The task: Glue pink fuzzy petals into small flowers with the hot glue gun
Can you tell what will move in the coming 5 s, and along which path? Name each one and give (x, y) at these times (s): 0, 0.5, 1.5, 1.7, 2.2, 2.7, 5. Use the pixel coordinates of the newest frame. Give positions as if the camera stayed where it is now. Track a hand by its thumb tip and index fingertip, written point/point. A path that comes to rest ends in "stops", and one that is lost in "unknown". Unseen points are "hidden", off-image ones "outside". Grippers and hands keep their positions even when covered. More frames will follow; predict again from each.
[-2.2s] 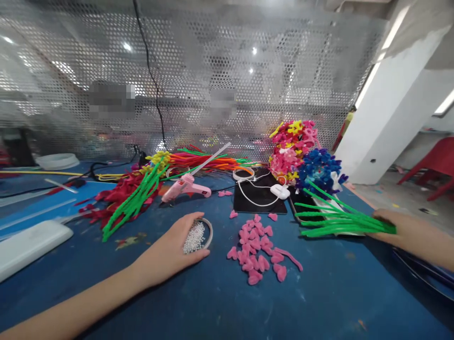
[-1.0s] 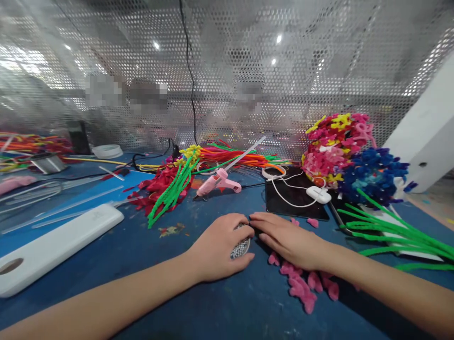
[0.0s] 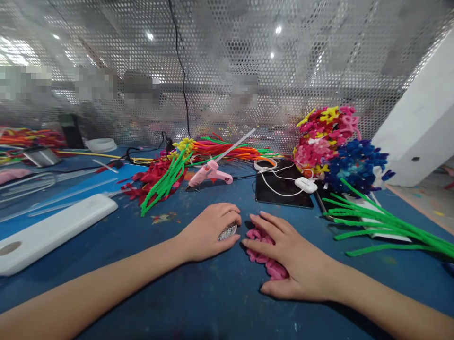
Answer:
pile of pink fuzzy petals: (268, 253) (259, 257) (284, 227) (283, 230) (281, 239) (251, 238) hidden
right hand: (265, 299)/(244, 247) (261, 258)/(260, 259) (280, 214)/(286, 214) (284, 212)/(285, 212) (270, 243)/(279, 237) (245, 242)/(251, 234) (293, 227)/(286, 230)

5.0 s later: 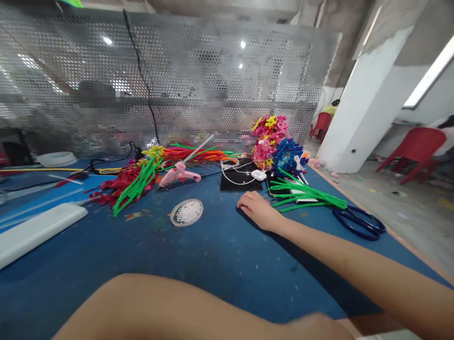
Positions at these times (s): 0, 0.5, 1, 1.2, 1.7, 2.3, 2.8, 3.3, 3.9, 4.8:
thin white tape ring: (187, 212) (187, 212) (187, 212) (187, 212) (189, 213) (207, 210) (209, 222) (205, 226) (208, 224) (216, 222)
pile of small white beads: (187, 213) (187, 213) (187, 213) (187, 213) (188, 214) (202, 210) (208, 219) (204, 224) (204, 225) (212, 223)
right hand: (243, 207)/(238, 211) (243, 206)/(239, 209) (236, 205)/(237, 204) (247, 189)/(242, 189) (243, 184)/(240, 182) (265, 185)/(266, 184) (258, 240)/(249, 239) (219, 222)/(212, 206) (210, 237)/(215, 207) (219, 235)/(221, 211)

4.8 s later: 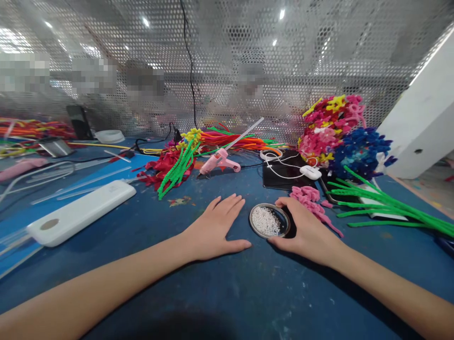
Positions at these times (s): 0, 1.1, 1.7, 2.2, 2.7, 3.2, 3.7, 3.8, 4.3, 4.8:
pile of small white beads: (265, 221) (269, 219) (269, 225) (274, 231) (276, 231) (278, 233) (284, 235) (283, 234) (279, 234) (276, 233)

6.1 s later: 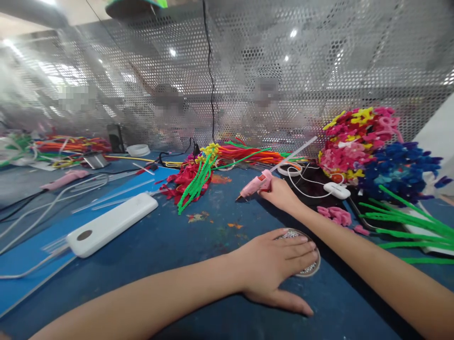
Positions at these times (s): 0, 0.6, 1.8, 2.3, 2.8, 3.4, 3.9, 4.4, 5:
pink hot glue gun: (259, 184) (279, 196) stops
bunch of green stems with yellow tips: (198, 179) (198, 179) (198, 179) (181, 178) (179, 178) (180, 177) (182, 177) (190, 174) (183, 175)
left hand: (318, 318)/(321, 258) (317, 318)/(322, 260) (223, 180)/(224, 186) (213, 176)/(210, 171) (209, 171)/(206, 166) unknown
right hand: (260, 192)/(259, 190) (280, 204)/(277, 201) (282, 205)/(278, 192) (282, 205)/(277, 192) (281, 204)/(276, 194) (281, 204)/(276, 191) (282, 204)/(276, 196) (282, 204)/(276, 197) (280, 204)/(278, 203)

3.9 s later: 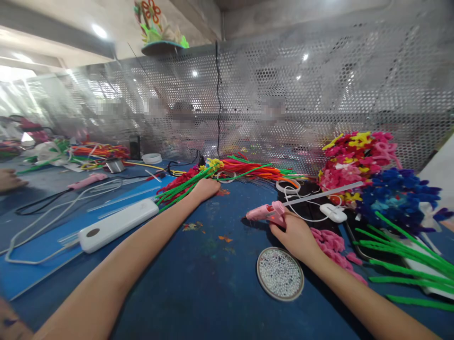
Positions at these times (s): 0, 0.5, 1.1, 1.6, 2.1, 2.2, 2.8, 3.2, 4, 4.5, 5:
thin white tape ring: (226, 177) (226, 177) (226, 177) (225, 176) (215, 188) (216, 189) (199, 157) (211, 183) (234, 262) (236, 266) (237, 265)
bunch of green stems with yellow tips: (184, 186) (188, 186) (183, 186) (185, 183) (192, 193) stops
left hand: (219, 190)/(219, 184) (259, 261)/(261, 257) (220, 176)/(218, 171) (222, 173)/(219, 169) (222, 179)/(220, 175) (221, 179)/(220, 176) (204, 158)/(203, 152) (205, 175)/(211, 160) (227, 314)/(241, 232) (233, 304)/(246, 247) (234, 303)/(245, 246)
right hand: (274, 221)/(270, 213) (274, 221)/(270, 213) (273, 221)/(272, 220) (273, 220)/(268, 219) (274, 221)/(270, 216) (274, 220)/(270, 216) (275, 221)/(270, 212) (275, 222)/(271, 208) (274, 300)/(281, 242) (276, 292)/(284, 243) unknown

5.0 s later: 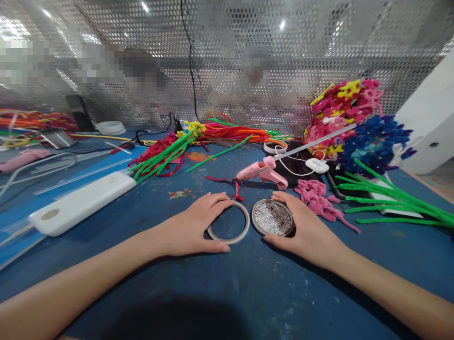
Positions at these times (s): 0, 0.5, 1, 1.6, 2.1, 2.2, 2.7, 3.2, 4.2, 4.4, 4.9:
thin white tape ring: (272, 219) (271, 219) (270, 218) (272, 218) (272, 218) (272, 218) (272, 218) (272, 218) (272, 217) (280, 203) (340, 192)
thin white tape ring: (228, 222) (229, 222) (228, 222) (228, 222) (229, 221) (229, 222) (229, 221) (229, 222) (229, 222) (229, 222) (249, 213)

